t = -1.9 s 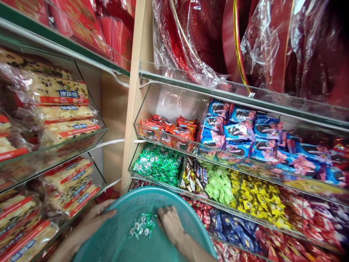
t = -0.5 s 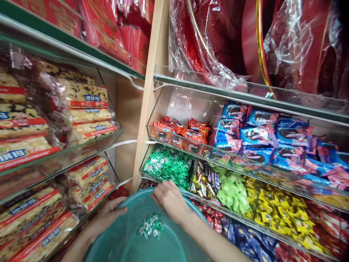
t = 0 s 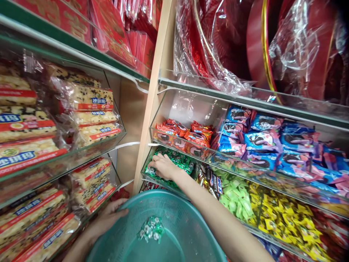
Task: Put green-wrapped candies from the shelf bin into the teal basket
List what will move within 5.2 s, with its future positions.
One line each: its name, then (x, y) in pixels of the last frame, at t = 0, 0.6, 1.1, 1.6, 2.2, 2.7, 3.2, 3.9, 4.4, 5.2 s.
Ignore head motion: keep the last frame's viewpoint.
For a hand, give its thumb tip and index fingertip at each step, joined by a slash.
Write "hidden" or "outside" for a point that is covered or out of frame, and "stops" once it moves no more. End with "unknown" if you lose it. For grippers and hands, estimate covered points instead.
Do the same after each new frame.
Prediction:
teal plastic basket: (156, 234) (157, 241) (155, 248) (156, 246) (156, 240) (157, 226) (157, 231) (155, 239) (156, 238) (155, 232)
green-wrapped candy: hidden (156, 164) (164, 219) hidden hidden hidden hidden hidden hidden hidden
right hand: (156, 170)/(149, 169) (156, 173)/(154, 168) (165, 225)/(162, 218) (170, 225)/(169, 223) (174, 177)/(174, 179) (182, 170)/(180, 170) (184, 169)/(182, 171) (176, 224)/(173, 226) unknown

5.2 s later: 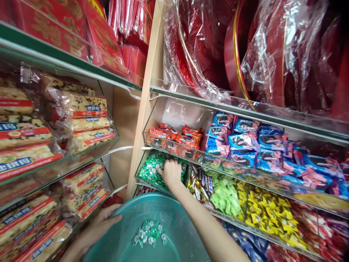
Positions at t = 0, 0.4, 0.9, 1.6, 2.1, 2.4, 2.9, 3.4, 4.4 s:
teal plastic basket: (149, 236) (150, 236) (151, 242) (150, 246) (150, 244) (151, 244) (149, 240) (150, 243) (149, 243)
green-wrapped candy: hidden hidden (167, 166) (165, 224) hidden hidden hidden hidden hidden
green-wrapped candy: hidden hidden hidden hidden hidden hidden hidden (160, 166) (160, 225)
right hand: (159, 168)/(166, 165) (162, 168)/(166, 167) (165, 168)/(170, 168) (167, 228)/(167, 223) (159, 223)/(161, 217) (157, 177)/(159, 176) (155, 174)/(158, 172) (158, 166)/(159, 171) (162, 227)/(164, 231)

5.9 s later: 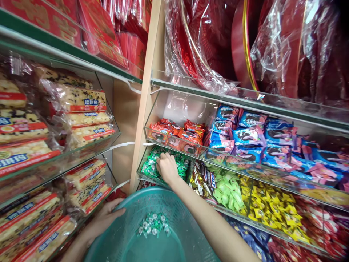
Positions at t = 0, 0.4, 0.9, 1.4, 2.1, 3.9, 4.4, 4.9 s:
teal plastic basket: (153, 233) (153, 237) (153, 238) (153, 240) (152, 233) (152, 242) stops
green-wrapped candy: (159, 159) (156, 203) hidden hidden hidden hidden hidden hidden
green-wrapped candy: hidden hidden hidden hidden (173, 167) (167, 220) hidden hidden
right hand: (158, 163)/(158, 165) (162, 200)/(160, 205) (167, 218)/(169, 222) (164, 223)/(167, 228) (172, 168)/(174, 170) (175, 229)/(173, 235) (171, 238)/(167, 235) (169, 250)/(164, 250)

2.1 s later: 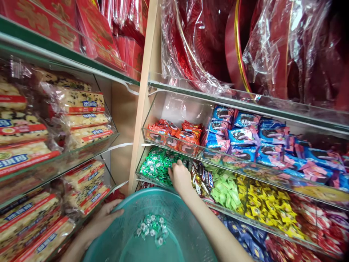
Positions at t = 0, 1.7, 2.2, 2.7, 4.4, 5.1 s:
teal plastic basket: (151, 233) (151, 241) (151, 241) (151, 239) (151, 236) (152, 243)
green-wrapped candy: (171, 167) (165, 220) hidden hidden hidden hidden
right hand: (170, 168)/(172, 170) (173, 228)/(172, 234) (170, 238)/(166, 235) (167, 250)/(162, 249) unknown

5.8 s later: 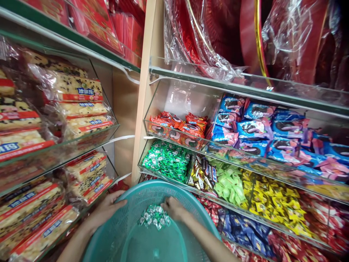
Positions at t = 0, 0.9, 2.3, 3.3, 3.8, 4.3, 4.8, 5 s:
teal plastic basket: (153, 229) (153, 219) (154, 219) (154, 220) (153, 224) (153, 232) (153, 234) (153, 231)
green-wrapped candy: hidden (157, 159) (156, 212) hidden hidden hidden hidden hidden
right hand: (163, 206)/(164, 211) (158, 164)/(156, 159) (156, 221)/(153, 211) (159, 209)/(162, 209) (162, 208)/(163, 209) (167, 203)/(167, 205) (161, 201)/(164, 205) (157, 197)/(166, 206)

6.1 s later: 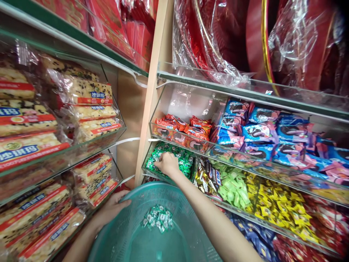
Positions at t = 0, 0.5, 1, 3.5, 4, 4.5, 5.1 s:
green-wrapped candy: (156, 160) (161, 206) hidden hidden hidden hidden hidden
green-wrapped candy: hidden hidden hidden hidden hidden (153, 163) (154, 175)
right hand: (157, 162)/(160, 161) (164, 212)/(162, 206) (167, 210)/(166, 208) (160, 211)/(162, 209) (155, 201)/(159, 200) (155, 168)/(152, 164) (153, 179)/(156, 178)

